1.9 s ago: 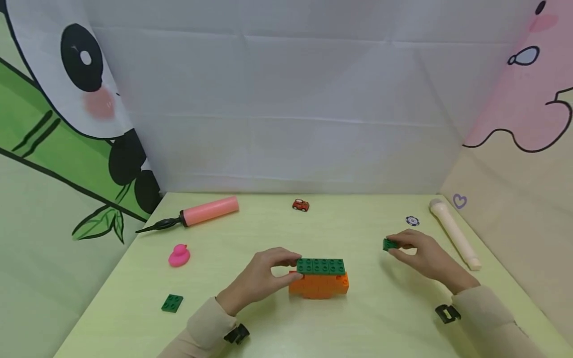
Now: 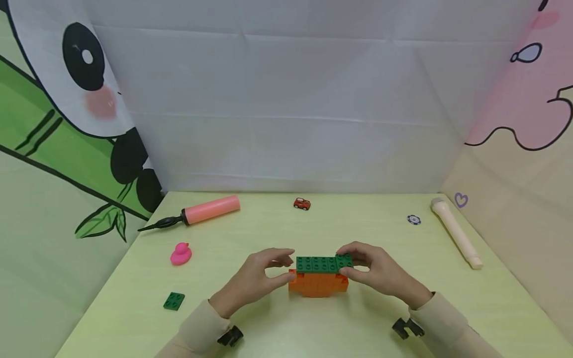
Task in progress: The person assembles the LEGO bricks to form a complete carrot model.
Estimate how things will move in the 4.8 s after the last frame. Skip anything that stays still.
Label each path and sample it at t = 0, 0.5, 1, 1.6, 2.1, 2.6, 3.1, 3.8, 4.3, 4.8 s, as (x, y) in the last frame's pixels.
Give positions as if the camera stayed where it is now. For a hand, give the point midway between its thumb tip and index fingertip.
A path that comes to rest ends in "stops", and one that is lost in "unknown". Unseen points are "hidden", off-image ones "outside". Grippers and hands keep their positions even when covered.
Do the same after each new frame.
small green square brick: (174, 300) (175, 300) (176, 299) (184, 296) (247, 269) (293, 257) (295, 260) stops
left hand: (287, 264) (214, 281) (181, 298) (184, 297) (247, 268) (291, 256) (295, 259) stops

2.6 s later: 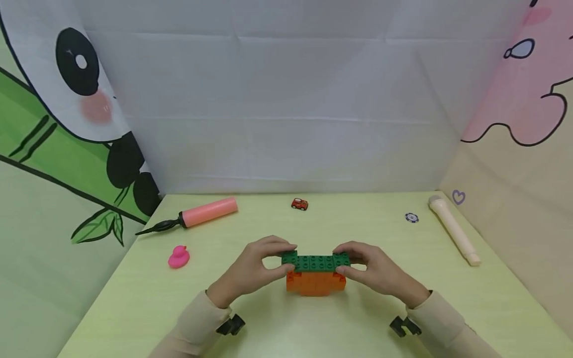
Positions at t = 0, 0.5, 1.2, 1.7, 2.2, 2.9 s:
left hand: (288, 257) (292, 260) (294, 261) (294, 262) (294, 262) (292, 277)
right hand: (327, 261) (327, 260) (328, 259) (328, 260) (328, 260) (327, 275)

